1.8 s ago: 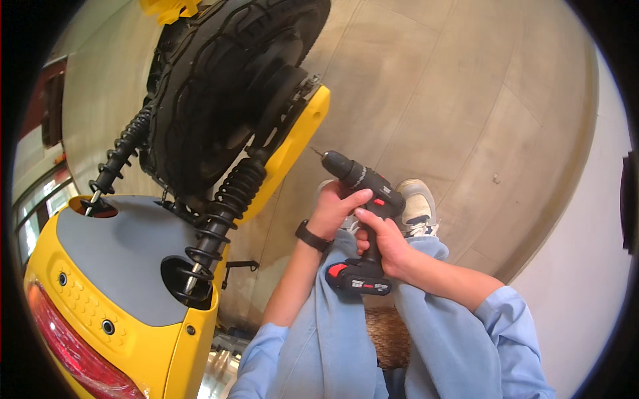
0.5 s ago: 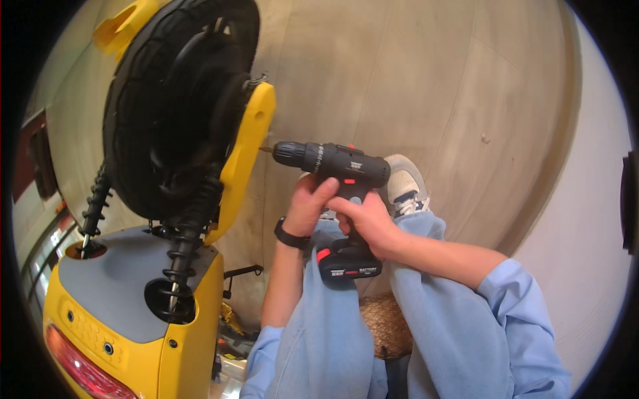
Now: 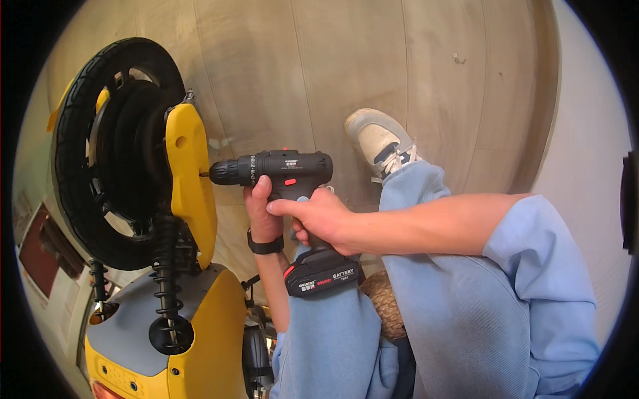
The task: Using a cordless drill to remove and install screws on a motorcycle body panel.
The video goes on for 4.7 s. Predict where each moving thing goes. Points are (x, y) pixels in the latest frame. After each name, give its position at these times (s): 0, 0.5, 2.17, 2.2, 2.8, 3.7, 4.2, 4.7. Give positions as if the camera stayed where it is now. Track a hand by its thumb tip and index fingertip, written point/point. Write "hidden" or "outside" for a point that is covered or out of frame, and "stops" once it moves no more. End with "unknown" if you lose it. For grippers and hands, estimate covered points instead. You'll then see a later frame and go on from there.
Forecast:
left hand: (261, 177)/(275, 157) (263, 182)/(278, 165) (272, 176)/(284, 161) (274, 174)/(285, 159) (273, 170)/(287, 156) (260, 176)/(278, 159) (251, 177)/(273, 155) (236, 181)/(260, 149)
right hand: (272, 208)/(290, 218) (271, 212)/(288, 224) (281, 208)/(295, 216) (283, 206)/(297, 213) (286, 202)/(301, 207) (278, 211)/(292, 220) (274, 213)/(290, 221) (267, 208)/(286, 202)

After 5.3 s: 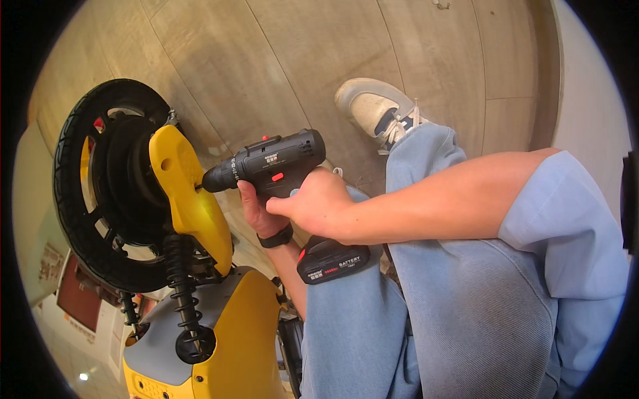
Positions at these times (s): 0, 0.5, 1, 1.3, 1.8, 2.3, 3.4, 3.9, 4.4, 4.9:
black cordless drill: (280, 170) (284, 168) (294, 169) (292, 170) (296, 169) (296, 166) (297, 161) (298, 156) stops
left hand: (233, 185)/(254, 147) (219, 183)/(241, 149) (235, 175)/(246, 161) (265, 166)/(254, 161) (260, 166)/(256, 161) (258, 166)/(255, 160) (257, 168)/(255, 157) (228, 178)/(238, 165) (210, 195)/(213, 179) (209, 194)/(212, 177)
right hand: (276, 207)/(291, 191) (275, 208)/(295, 198) (284, 205)/(304, 210) (287, 203)/(302, 207) (289, 202)/(303, 204) (290, 200)/(303, 202) (292, 196)/(308, 199) (291, 193)/(311, 194) stops

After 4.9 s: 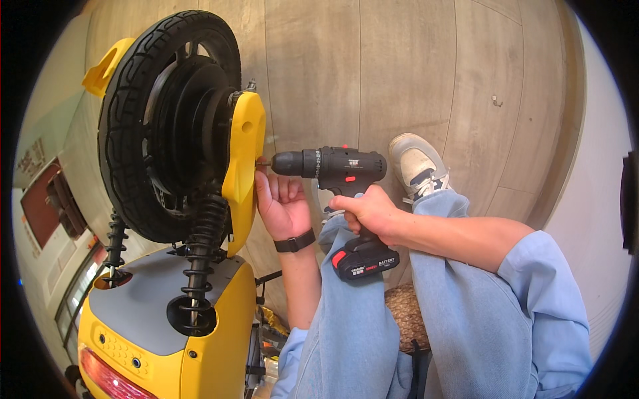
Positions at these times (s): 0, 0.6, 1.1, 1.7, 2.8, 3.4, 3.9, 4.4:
black cordless drill: (349, 174) (353, 172) (386, 149) (448, 99) (460, 111) stops
small dark screw: hidden hidden (301, 117) (268, 131) (353, 134) (356, 135) (370, 158) (379, 167)
left hand: (253, 173)/(262, 159) (253, 172)/(260, 158) (283, 164)/(284, 155) (286, 152)/(283, 142) (330, 134)/(356, 118) (357, 142)/(360, 118) (380, 167)/(380, 145) (385, 182)/(365, 160)
right hand: (333, 205)/(343, 210) (335, 201)/(347, 206) (363, 167)/(378, 177) (436, 104)/(444, 122) (444, 119)/(452, 133) stops

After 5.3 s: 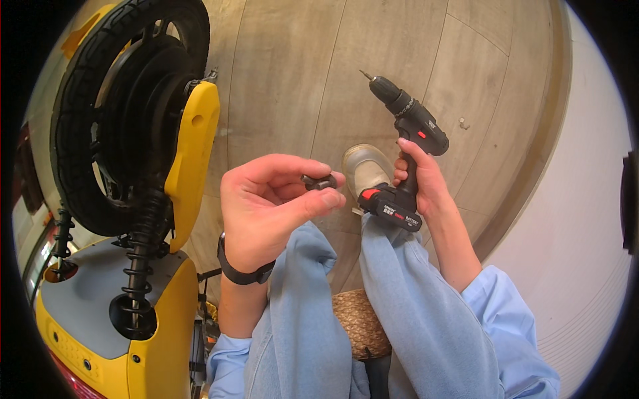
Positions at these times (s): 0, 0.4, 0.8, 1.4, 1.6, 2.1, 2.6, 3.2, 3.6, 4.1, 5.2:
black cordless drill: (417, 132) (421, 130) (428, 125) (372, 196) (361, 203) (353, 208) (362, 185) (343, 163) (333, 159) (316, 166) (303, 163)
small dark screw: (321, 183) (311, 137) (312, 136) (294, 149) hidden hidden hidden hidden hidden hidden hidden
left hand: (331, 195)/(323, 168) (314, 139)/(315, 132) (309, 138)/(302, 136) (195, 236)/(210, 225) (170, 233)/(192, 223) (181, 238)/(200, 226) (172, 237)/(196, 221) (278, 190)/(285, 164) (320, 173)/(325, 154) (288, 168)/(302, 158) (267, 167)/(274, 158)
right hand: (402, 140)/(405, 153) (403, 140)/(406, 152) (409, 142)/(414, 143) (375, 203)/(374, 173) (364, 210)/(361, 181) (355, 211)/(350, 183) (359, 199)/(354, 173) (336, 181)/(307, 177) (325, 185)/(316, 181) (306, 196)/(300, 191) (291, 199)/(281, 193)

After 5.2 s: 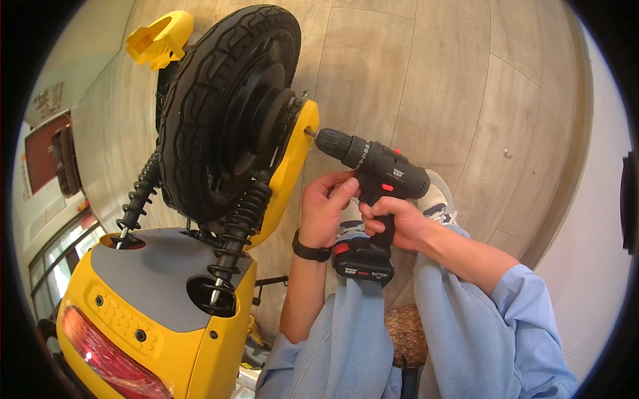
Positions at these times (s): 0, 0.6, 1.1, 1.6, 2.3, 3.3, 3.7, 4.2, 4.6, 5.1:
left hand: (353, 181)/(357, 175) (353, 178)/(355, 172) (351, 179)/(353, 173) (377, 181)/(369, 175) (366, 175)/(367, 177) (378, 178)/(379, 168) (383, 177)/(384, 169) (375, 173)/(381, 173) (375, 172)/(380, 171) (373, 170)/(376, 169)

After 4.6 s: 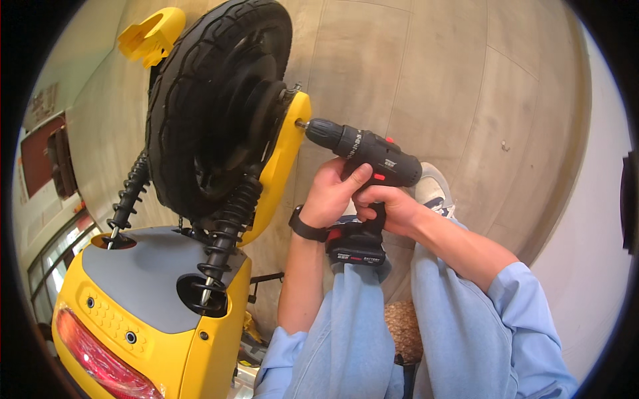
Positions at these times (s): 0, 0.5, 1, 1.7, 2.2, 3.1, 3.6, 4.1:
black cordless drill: (377, 167) (379, 165) (374, 166) (361, 164) (358, 165) (357, 164) (360, 161) (365, 162)
left hand: (370, 164)/(375, 163) (367, 163)/(371, 161) (365, 162)/(369, 162) (321, 129)/(341, 127) (309, 129)/(337, 126) (327, 140)/(338, 125) (332, 141)/(336, 127) (335, 139)/(341, 128)
right hand: (361, 196)/(364, 199) (361, 194)/(364, 197) (359, 196)/(363, 196) (352, 192)/(350, 192) (350, 196)/(348, 196) (345, 195)/(349, 197) (347, 184)/(344, 187) (348, 180)/(351, 190)

